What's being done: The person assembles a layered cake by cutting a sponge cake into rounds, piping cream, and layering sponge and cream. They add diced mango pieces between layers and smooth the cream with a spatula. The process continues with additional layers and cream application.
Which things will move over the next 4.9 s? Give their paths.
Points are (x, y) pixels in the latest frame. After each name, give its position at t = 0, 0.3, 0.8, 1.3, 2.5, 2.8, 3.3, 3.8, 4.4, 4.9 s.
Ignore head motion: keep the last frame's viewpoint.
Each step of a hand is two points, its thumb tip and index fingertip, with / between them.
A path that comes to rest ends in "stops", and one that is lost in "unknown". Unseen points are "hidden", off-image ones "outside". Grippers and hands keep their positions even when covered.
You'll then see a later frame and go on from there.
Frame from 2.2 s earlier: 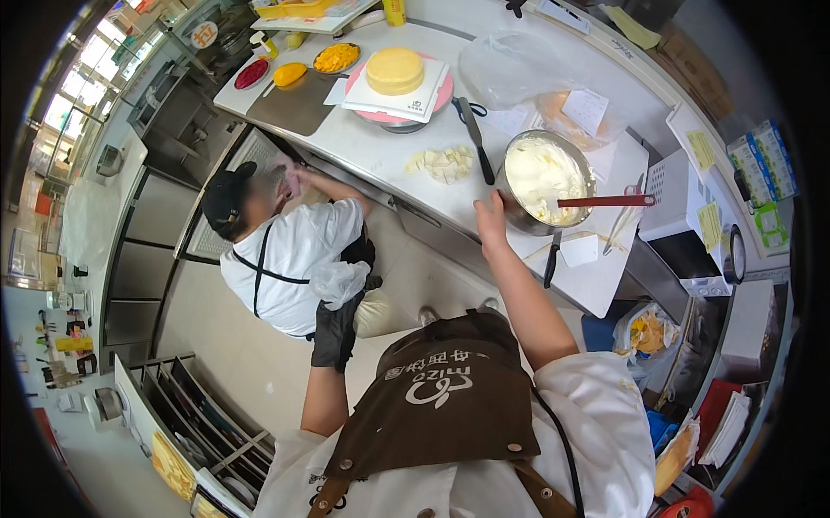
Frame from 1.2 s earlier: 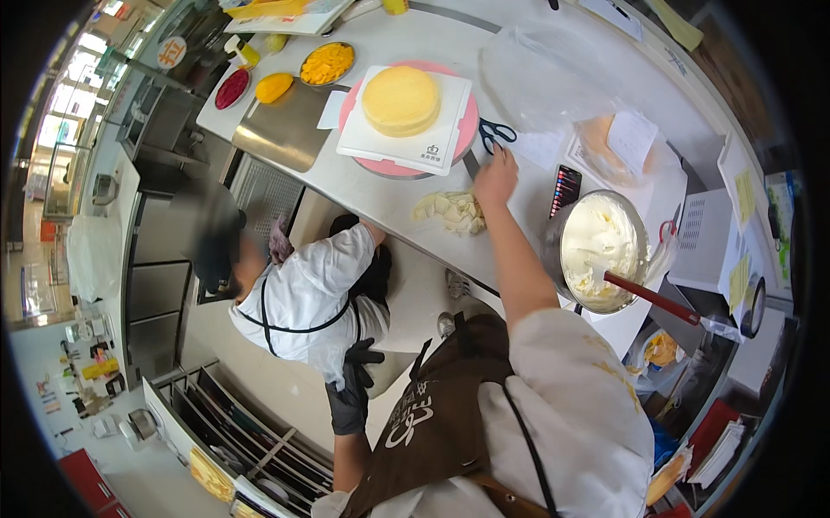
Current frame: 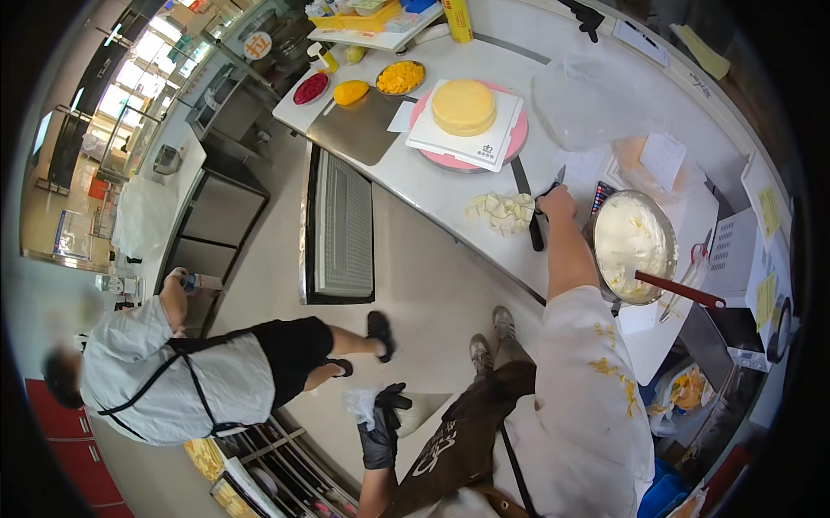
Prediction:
cream-filled piping bag: (407, 412) (356, 389) (614, 343) (736, 412) (748, 407) (748, 400) (614, 426) (556, 347) (620, 307) (610, 294)
blue-handled scissors: (554, 188) (537, 212) (686, 470) hidden hidden hidden (659, 405) (653, 310) (658, 286) (658, 286)
left hand: (377, 397)/(402, 395) (305, 393)/(308, 381) (631, 337)/(646, 346) unknown
right hand: (544, 199)/(563, 192) (532, 209)/(529, 206) (654, 483)/(678, 446) (712, 499)/(723, 478) unknown

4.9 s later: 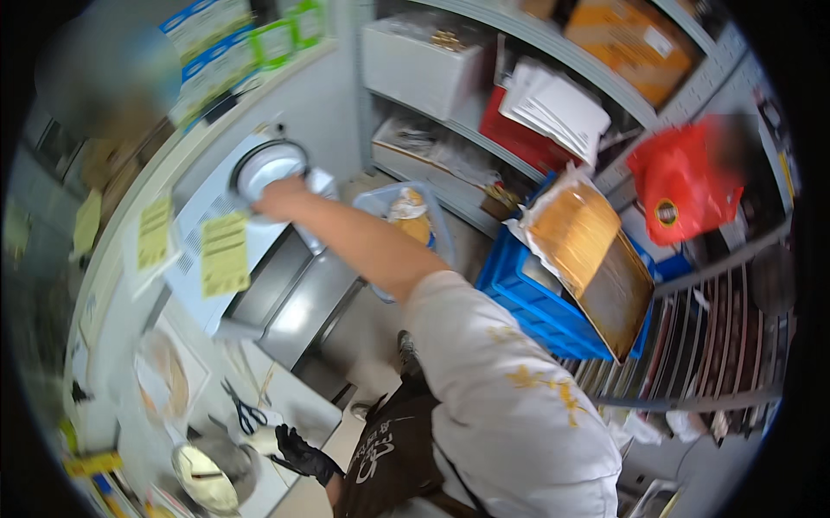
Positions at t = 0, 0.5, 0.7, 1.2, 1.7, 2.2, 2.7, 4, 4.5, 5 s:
metal cake ring: (271, 176) (270, 135) (397, 144) (634, 358) (651, 336) (664, 366) (673, 369) (600, 313) (610, 307) (607, 306)
large sponge cake sheet on baking paper: (572, 231) (572, 231) (572, 231) (579, 241) (573, 239) (598, 244) (593, 272) (600, 267) stops
left hand: (293, 439)/(278, 430) (317, 374)/(311, 358) (380, 313)/(385, 305) (537, 225)/(531, 205) (564, 231)/(551, 232) (638, 284)/(637, 281) (607, 303)/(613, 279) (586, 304)/(588, 287) (606, 298)/(618, 282) (604, 308)/(610, 290)
right hand: (254, 212)/(272, 199) (255, 137)/(264, 137) (431, 151)/(417, 149) (661, 363)/(655, 372) (671, 343)/(664, 353) (691, 373)/(684, 374) (679, 384)/(677, 383) (608, 338)/(607, 330) (612, 314)/(628, 296) (601, 316)/(615, 296)

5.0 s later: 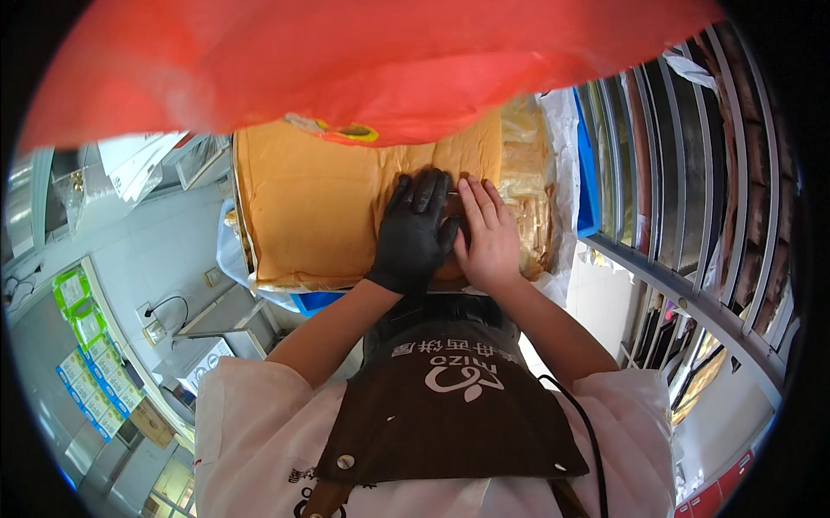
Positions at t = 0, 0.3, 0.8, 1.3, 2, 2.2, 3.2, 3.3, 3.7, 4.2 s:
metal cake ring: (447, 233) (449, 229) (451, 230) (450, 223) (449, 228) (452, 229) (529, 204) (530, 201) (523, 198) (527, 191)
left hand: (454, 222)/(446, 179) (451, 216)/(444, 175) (450, 216)/(446, 177) (422, 200)/(426, 179) (427, 197)/(438, 177) (433, 196)/(443, 173) (467, 216)/(477, 211) (467, 216)/(467, 207) (444, 242)/(445, 210) (441, 243)/(442, 214)
right hand: (462, 229)/(464, 180) (464, 227)/(462, 177) (469, 226)/(463, 179) (493, 213)/(488, 181) (492, 206)/(477, 173) (495, 215)/(486, 182) (551, 226)/(557, 203) (551, 225)/(553, 204) (555, 222)/(565, 201) (559, 216)/(566, 194)

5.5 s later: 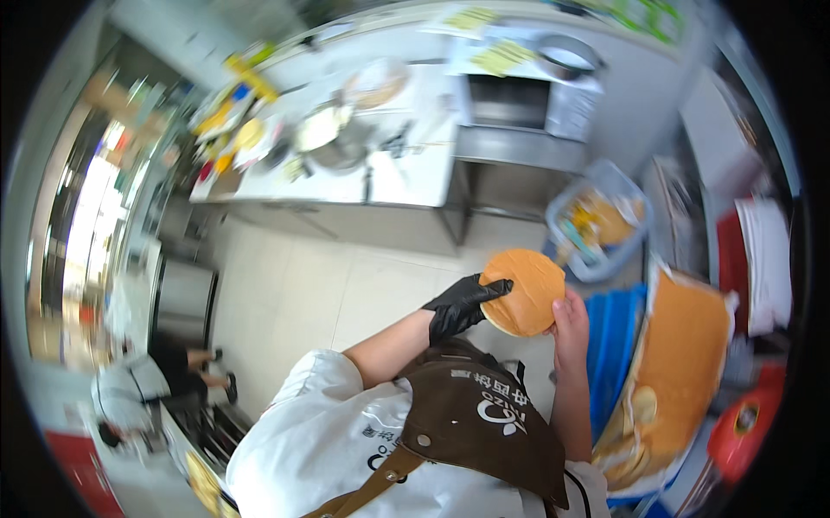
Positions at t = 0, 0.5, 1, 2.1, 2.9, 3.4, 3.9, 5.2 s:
blue-handled scissors: (397, 140) (397, 140) hidden hidden hidden hidden hidden (420, 138)
round brown-topped sponge layer: (521, 291) (275, 240) (238, 193) (261, 139) (265, 142) (260, 139) (256, 137) (256, 147)
round yellow sponge layer: (249, 133) (249, 133) (249, 133) (316, 159) (305, 151) stops
left hand: (504, 283)/(512, 278) (256, 245)/(268, 240) (221, 195)/(232, 195) (251, 135)/(258, 140) (251, 145)/(255, 137) (257, 154)/(258, 129) (253, 148)/(253, 127) (249, 142)/(245, 144)
right hand: (552, 300)/(553, 288) (320, 237)/(320, 236) (287, 175)/(290, 174) (327, 157)/(337, 147) (269, 137)/(274, 129) (280, 159)/(284, 156) (317, 201)/(321, 200) (433, 156)/(440, 143)

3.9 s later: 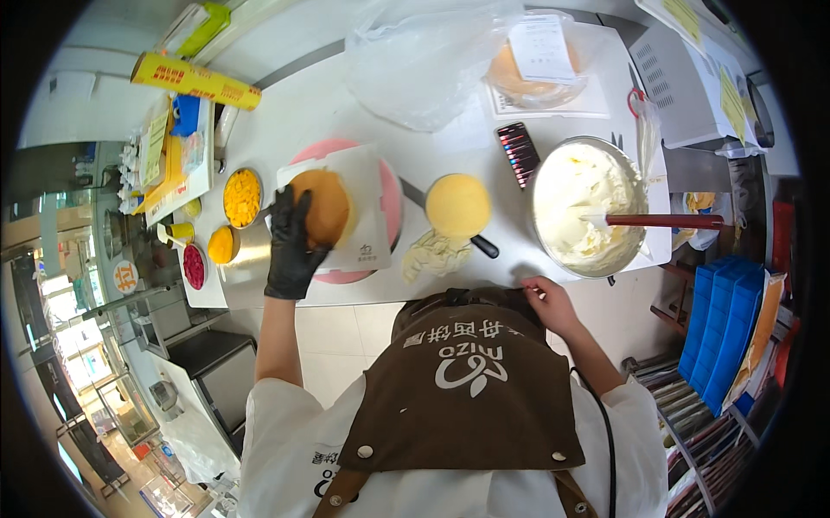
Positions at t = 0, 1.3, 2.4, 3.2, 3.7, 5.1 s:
blue-handled scissors: hidden (615, 153) (562, 265) (360, 237) (362, 236) (361, 230)
left hand: (329, 237)/(310, 194) (299, 221)/(277, 222) (343, 247)/(299, 212) (318, 233)/(293, 203) (316, 232)/(293, 202) (346, 249)/(338, 201)
right hand: (528, 291)/(524, 282) (624, 175)/(623, 153) (565, 276)/(591, 237) (364, 269)/(380, 243) (375, 271)/(380, 243) (371, 259)/(381, 237)

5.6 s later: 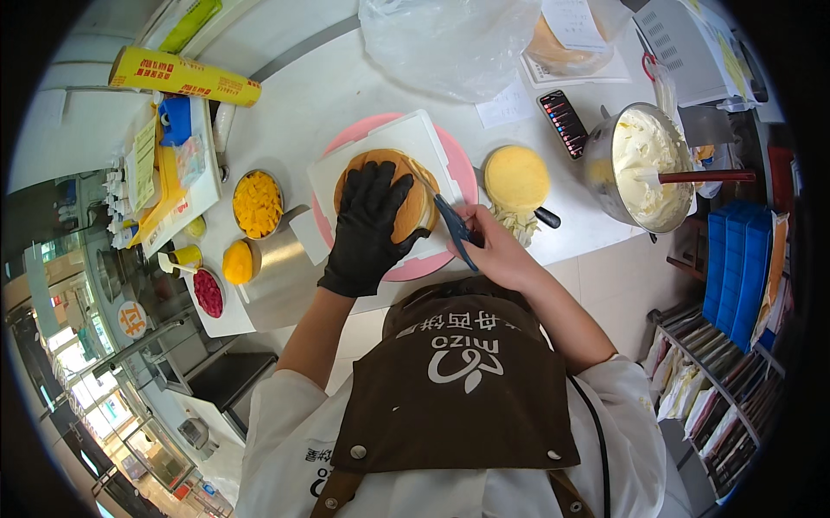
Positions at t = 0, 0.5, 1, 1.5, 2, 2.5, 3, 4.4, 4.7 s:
blue-handled scissors: (445, 211) (439, 202) (444, 202) (446, 202) (461, 197) (464, 197) (446, 208) (443, 200) (459, 191)
round yellow sponge layer: hidden hidden (423, 206) (420, 202) (416, 187) (421, 195) stops
left hand: (416, 230)/(409, 179) (420, 228)/(381, 172) (414, 235)/(392, 173) (416, 235)/(406, 179) (418, 235)/(408, 182) (406, 223)/(378, 179) (418, 236)/(413, 189) (408, 246)/(410, 193) (407, 246)/(411, 198)
right hand: (451, 244)/(454, 217) (446, 229)/(448, 207) (452, 233)/(453, 211) (453, 237)/(456, 212) (470, 232)/(471, 202) (470, 232)/(472, 203) (452, 246)/(458, 219) (457, 230)/(456, 211) (468, 225)/(467, 201)

